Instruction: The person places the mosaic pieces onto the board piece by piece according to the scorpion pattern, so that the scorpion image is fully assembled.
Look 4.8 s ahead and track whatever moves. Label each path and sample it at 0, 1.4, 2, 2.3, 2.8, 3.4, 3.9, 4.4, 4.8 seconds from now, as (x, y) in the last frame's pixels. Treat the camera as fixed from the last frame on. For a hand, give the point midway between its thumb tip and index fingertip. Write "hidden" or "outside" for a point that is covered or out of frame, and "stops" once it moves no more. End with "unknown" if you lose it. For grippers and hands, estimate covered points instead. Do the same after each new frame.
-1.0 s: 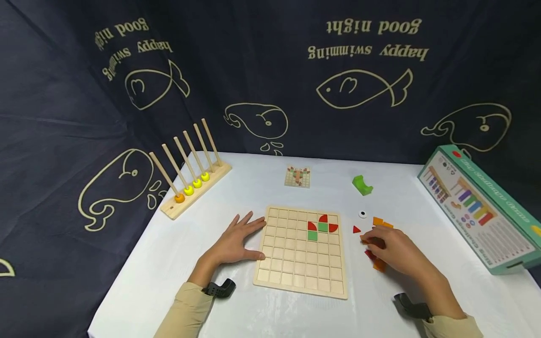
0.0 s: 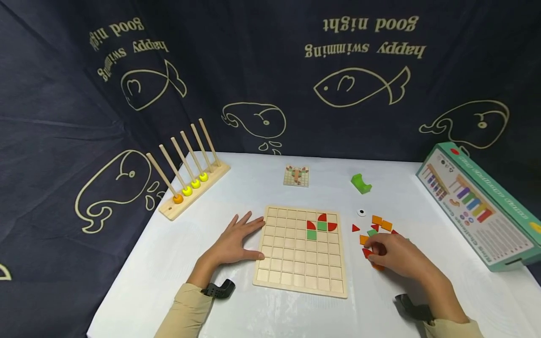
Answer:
red quarter-circle tile: (368, 253) (315, 243) (312, 245) stops
right hand: (369, 254) (316, 249) (312, 249) (312, 249) (314, 247) (347, 234) (368, 231) (366, 242) (362, 237)

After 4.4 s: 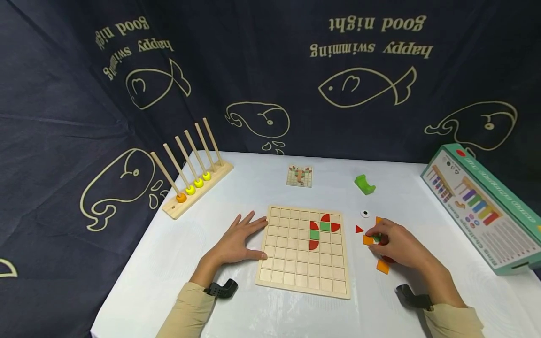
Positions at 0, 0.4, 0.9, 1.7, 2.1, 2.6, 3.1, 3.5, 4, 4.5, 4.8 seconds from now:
orange square tile: (369, 240) (365, 236) (346, 230) (312, 224) (305, 224) stops
orange square tile: (380, 220) (380, 220) (380, 220) (380, 220) (380, 220) (380, 220) (380, 219) (380, 219) (380, 219) (377, 216) (360, 218)
right hand: (370, 243) (366, 239) (348, 232) (313, 227) (305, 226) (309, 223) (349, 221) (378, 221) (381, 220) (379, 219) (362, 219)

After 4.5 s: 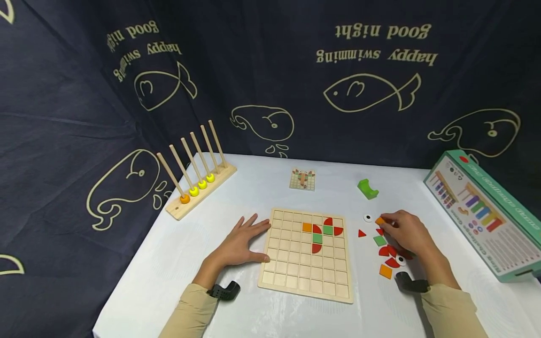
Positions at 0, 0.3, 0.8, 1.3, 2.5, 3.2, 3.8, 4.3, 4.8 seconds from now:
orange square tile: (380, 221) (363, 222) (325, 227) (306, 237) stops
orange square tile: (385, 271) (385, 271) (385, 271) (385, 271) (385, 271) (384, 269) (344, 246) (314, 240) (307, 245)
right hand: (382, 224) (365, 224) (326, 229) (307, 239) (365, 240) (387, 274) (348, 251) (317, 243) (309, 249)

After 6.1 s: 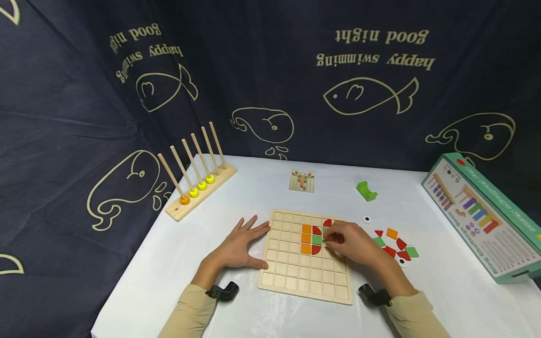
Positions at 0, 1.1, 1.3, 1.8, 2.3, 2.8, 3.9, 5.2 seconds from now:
red quarter-circle tile: (383, 253) (383, 253) (383, 253) (384, 253) (375, 249) (356, 241) (318, 230) (296, 228)
right hand: (327, 244) (384, 243) (385, 253) (382, 257) (375, 251) (356, 243) (317, 232) (295, 231)

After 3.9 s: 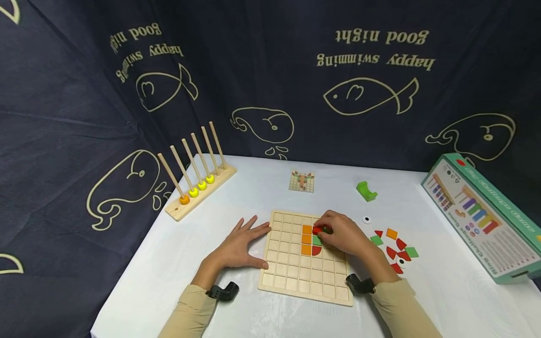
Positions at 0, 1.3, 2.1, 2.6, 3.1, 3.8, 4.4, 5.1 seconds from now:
red quarter-circle tile: (318, 230) (296, 228) stops
right hand: (317, 232) (295, 231) (303, 229) (320, 229) (339, 237) (378, 244) (398, 254) (386, 255)

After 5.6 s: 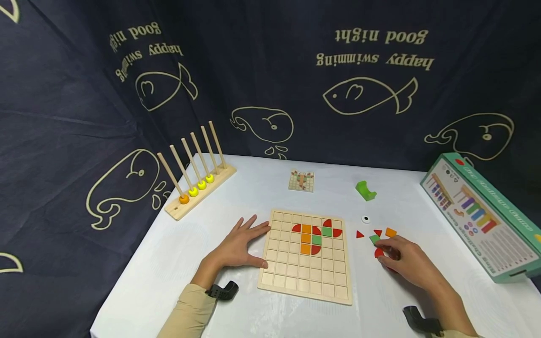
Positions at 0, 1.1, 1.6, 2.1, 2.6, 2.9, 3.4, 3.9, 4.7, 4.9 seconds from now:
green square tile: (375, 239) (368, 238) (346, 239) (320, 235) (303, 234) (296, 236) stops
right hand: (379, 253) (372, 241) (348, 240) (321, 236) (304, 236) (296, 237) (296, 239) (316, 238) (367, 249) (376, 251)

